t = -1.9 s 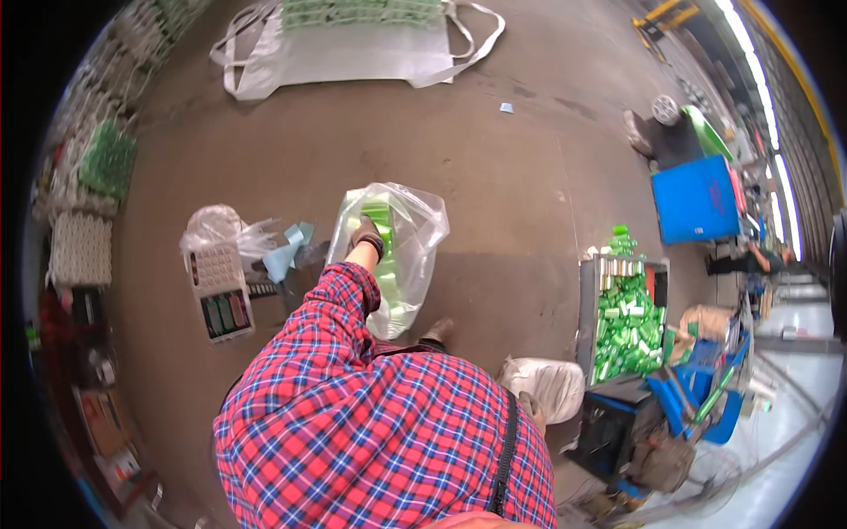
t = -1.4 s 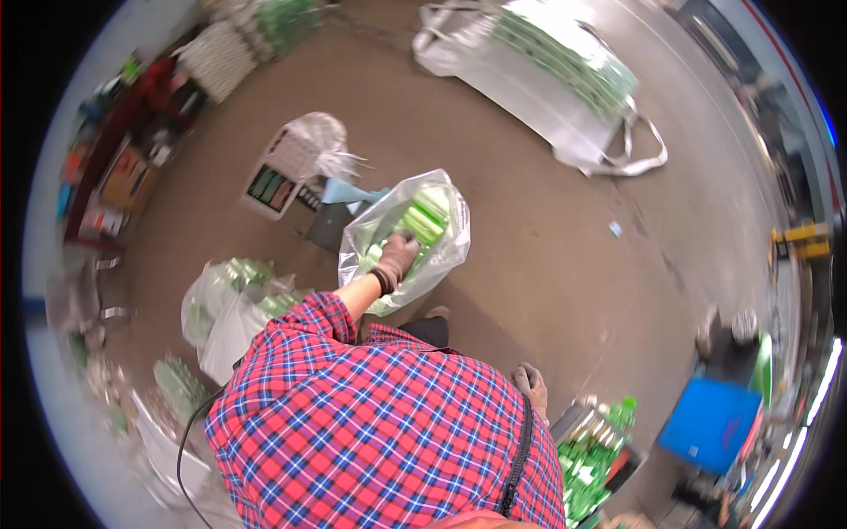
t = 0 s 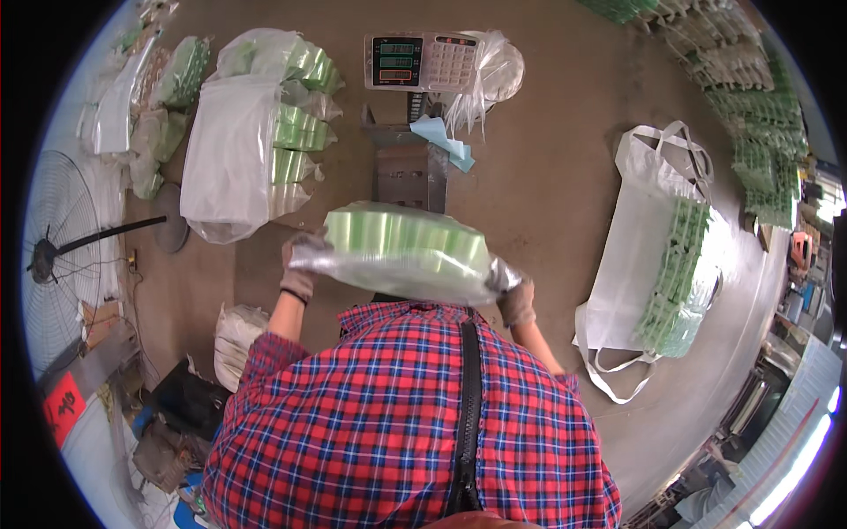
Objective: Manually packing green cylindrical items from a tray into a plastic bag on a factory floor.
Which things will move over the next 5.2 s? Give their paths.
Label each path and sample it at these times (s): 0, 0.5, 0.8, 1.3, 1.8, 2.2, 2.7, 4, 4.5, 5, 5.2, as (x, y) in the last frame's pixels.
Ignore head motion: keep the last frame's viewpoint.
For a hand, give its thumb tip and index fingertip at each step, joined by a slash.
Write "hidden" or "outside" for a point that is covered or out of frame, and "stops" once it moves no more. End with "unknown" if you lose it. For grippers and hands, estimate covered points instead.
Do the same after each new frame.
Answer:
clear plastic bag full of green rolls: (404, 254) (415, 254) (405, 249) (410, 248) (410, 248) (410, 248) (410, 248) (442, 243) (541, 178) (563, 158) (559, 138)
light blue strip of labels: (443, 140) (443, 140) (443, 140) (419, 153) (427, 144) stops
small white label: hidden hidden hidden hidden (422, 158) (427, 217) (393, 230) hidden hidden hidden hidden
left hand: (301, 234)/(310, 239) (315, 265)/(322, 271) (326, 256)/(328, 258) (370, 200)/(368, 180) (413, 138)/(409, 146) (384, 157)/(380, 155) (275, 329)/(273, 330) (374, 237)/(375, 246) (533, 177)/(513, 169) (541, 103)/(536, 102) (544, 88)/(536, 89)
right hand: (493, 276)/(493, 267) (497, 297)/(495, 289) (495, 256)/(479, 241) (411, 175)/(420, 177) (431, 155)/(432, 141) (434, 215)/(436, 214) (399, 224)/(405, 227) (517, 245)/(518, 241) (644, 191)/(629, 192) (631, 178)/(629, 177) (644, 166)/(640, 163)

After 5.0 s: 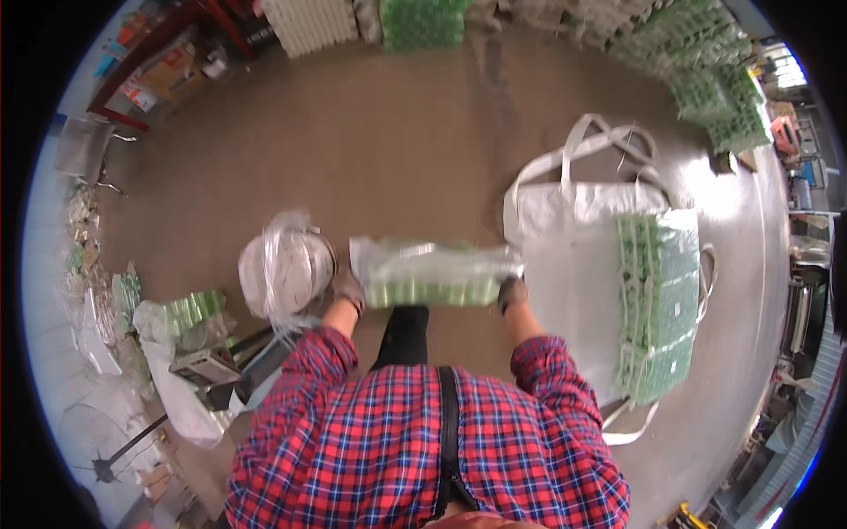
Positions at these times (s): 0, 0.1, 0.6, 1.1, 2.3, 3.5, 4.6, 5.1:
clear plastic bag full of green rolls: (434, 274) (425, 247) (411, 229) (314, 447) stops
clear plastic bag: hidden hidden hidden hidden hidden hidden (179, 420) (180, 391)
left hand: (346, 274)/(342, 274) (347, 247)/(343, 249) (311, 245)/(308, 220) (436, 295)/(435, 292) (387, 519)/(388, 515) (315, 509)/(312, 506) (214, 436)/(206, 428) (189, 399)/(190, 393)
right hand: (497, 286)/(497, 282) (503, 266)/(500, 261) (515, 409)/(518, 406) (358, 499)/(351, 491) (301, 513)/(302, 508) (305, 508)/(307, 506) (324, 521)/(324, 520) (327, 524)/(326, 525)

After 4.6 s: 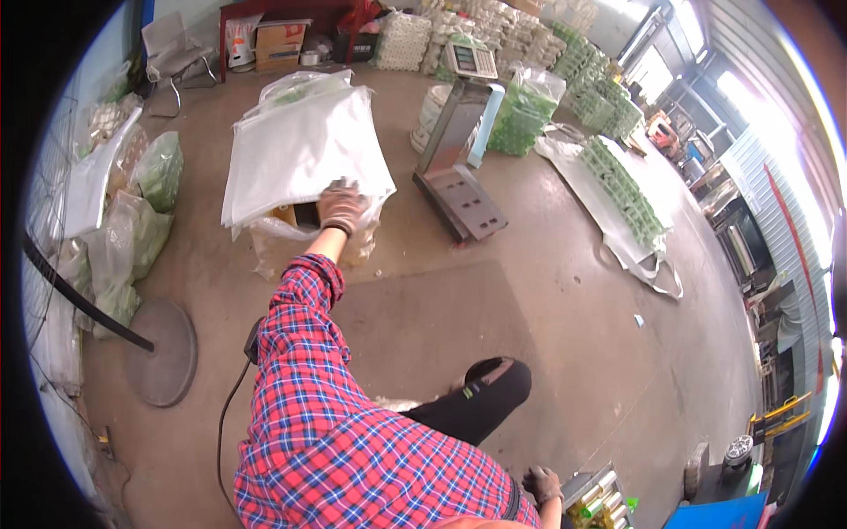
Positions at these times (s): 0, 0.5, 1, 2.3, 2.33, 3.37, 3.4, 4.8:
clear plastic bag: (304, 152) (314, 146) (504, 275) (579, 484) (579, 485) (534, 449) (536, 456) (519, 456)
left hand: (362, 199)/(354, 182) (313, 167)/(310, 173) (575, 320)/(568, 323) (658, 478)/(652, 474) (652, 485)/(646, 480) (539, 457)/(534, 457) (540, 449)/(535, 449) (505, 451)/(523, 447)
right hand: (533, 468)/(530, 471) (546, 462)/(543, 470) (569, 414)/(574, 397) (589, 468)/(598, 464) (587, 455)/(594, 452) (517, 478)/(512, 475) (515, 478)/(510, 475) (558, 522)/outside

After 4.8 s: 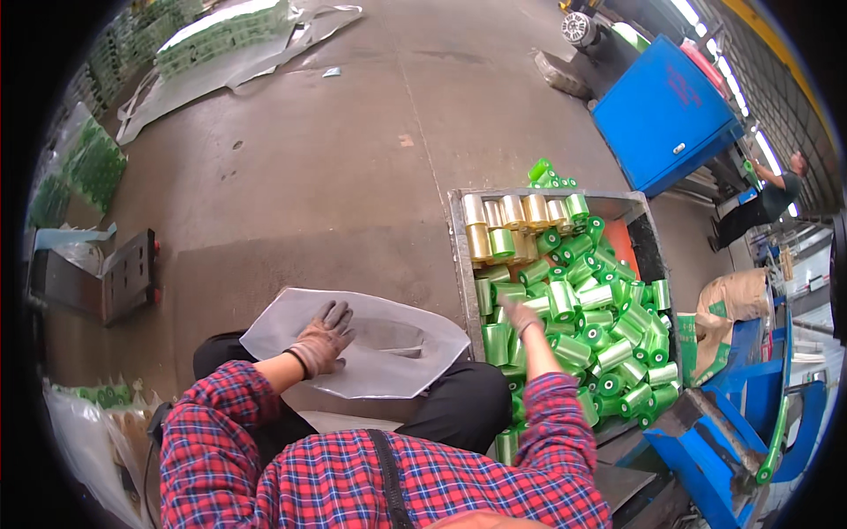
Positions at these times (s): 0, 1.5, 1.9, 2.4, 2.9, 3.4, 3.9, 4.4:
clear plastic bag: (360, 344) (303, 322) (335, 349) (350, 316) (355, 335) (320, 325) (349, 315) (347, 331)
green film roll: hidden hidden (500, 275) (560, 288) (469, 299) (348, 352) (327, 346) (327, 346)
left hand: (343, 365)/(351, 334) (255, 370)/(277, 340) (255, 339)/(274, 303) (274, 314)/(284, 300) (279, 344)/(295, 320) (271, 368)/(286, 321) (279, 330)/(293, 298) (314, 402)/(309, 395)
right hand: (495, 297)/(505, 301) (312, 376)/(323, 370) (300, 347)/(308, 347) (551, 311)/(568, 301) (493, 297)/(470, 290) (333, 356)/(359, 344) (438, 232)/(442, 231) (526, 319)/(540, 308)

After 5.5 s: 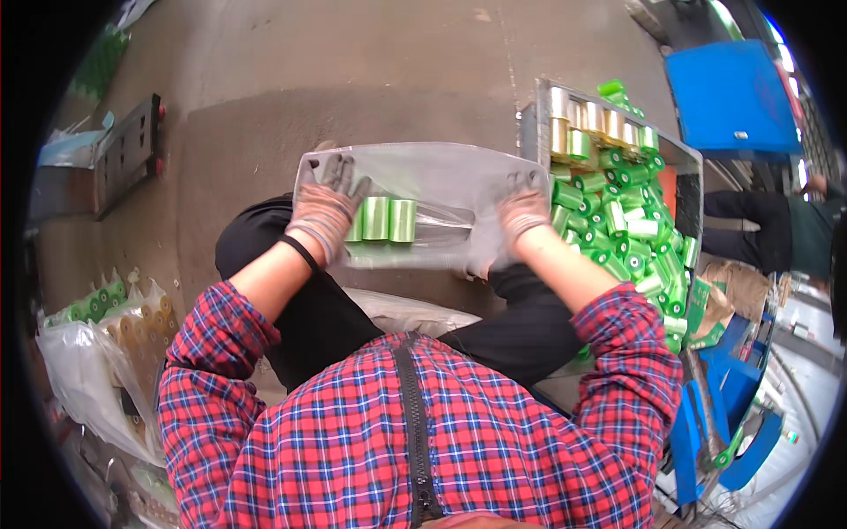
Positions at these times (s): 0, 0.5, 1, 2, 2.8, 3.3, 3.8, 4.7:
clear plastic bag: (421, 208) (441, 201) (423, 237) (390, 228) (415, 209) (415, 209) (430, 206) (432, 200)
green film roll: hidden hidden (565, 242) hidden (459, 221) stops
green film roll: hidden hidden hidden hidden (610, 257) (499, 192) (424, 221) (423, 225)
left hand: (343, 257)/(365, 184) (420, 284)/(417, 256) (452, 309)/(440, 284) (427, 238)/(419, 230) (444, 231)/(436, 219) (523, 235)/(513, 183) (440, 223)/(403, 210) (439, 234)/(407, 221)
right hand: (495, 228)/(486, 190) (606, 237)/(600, 242) (601, 245)/(590, 239) (526, 226)/(521, 214) (593, 268)/(611, 249) (557, 198)/(565, 174) (518, 216)/(525, 192) (511, 216)/(517, 197)

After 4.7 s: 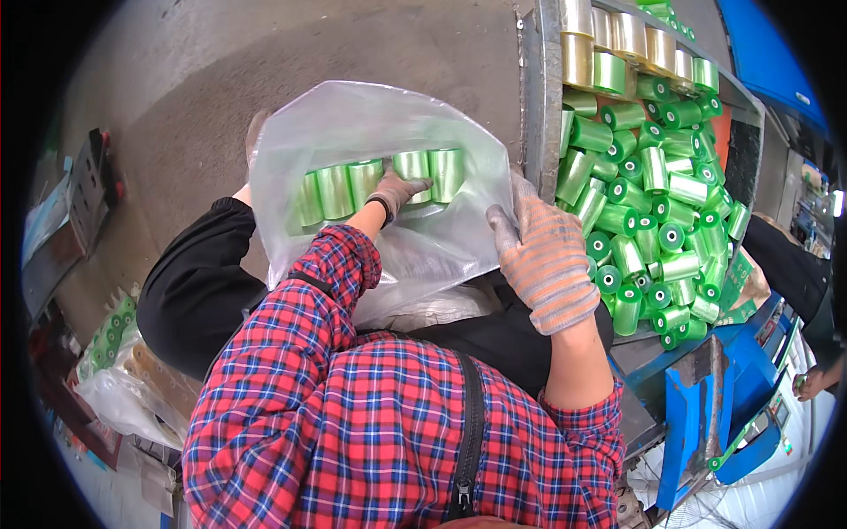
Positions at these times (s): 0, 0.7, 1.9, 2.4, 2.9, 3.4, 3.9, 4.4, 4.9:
clear plastic bag: (377, 198) (370, 190) (379, 193) (378, 196) (371, 196) (377, 191) (370, 195) (369, 183) (376, 217)
green film roll: hidden hidden (647, 252) (397, 190) stops
green film roll: hidden hidden hidden hidden hidden hidden (577, 177) (592, 180) (357, 182)
left hand: (430, 186)/(395, 168) (434, 208)/(414, 179) (347, 298)/(341, 286) (362, 304)/(363, 295) (380, 287)/(384, 271) (389, 318)/(408, 291) (385, 281)/(382, 264) (368, 309)/(360, 281) (264, 238)/(266, 224)
right hand: (498, 216)/(511, 180) (507, 228)/(511, 186) (670, 254)/(623, 177) (391, 190)/(413, 166) (568, 128)/(577, 113) (660, 201)/(662, 207) (575, 182)/(608, 169) (605, 172)/(602, 165) (330, 194)/(371, 178)

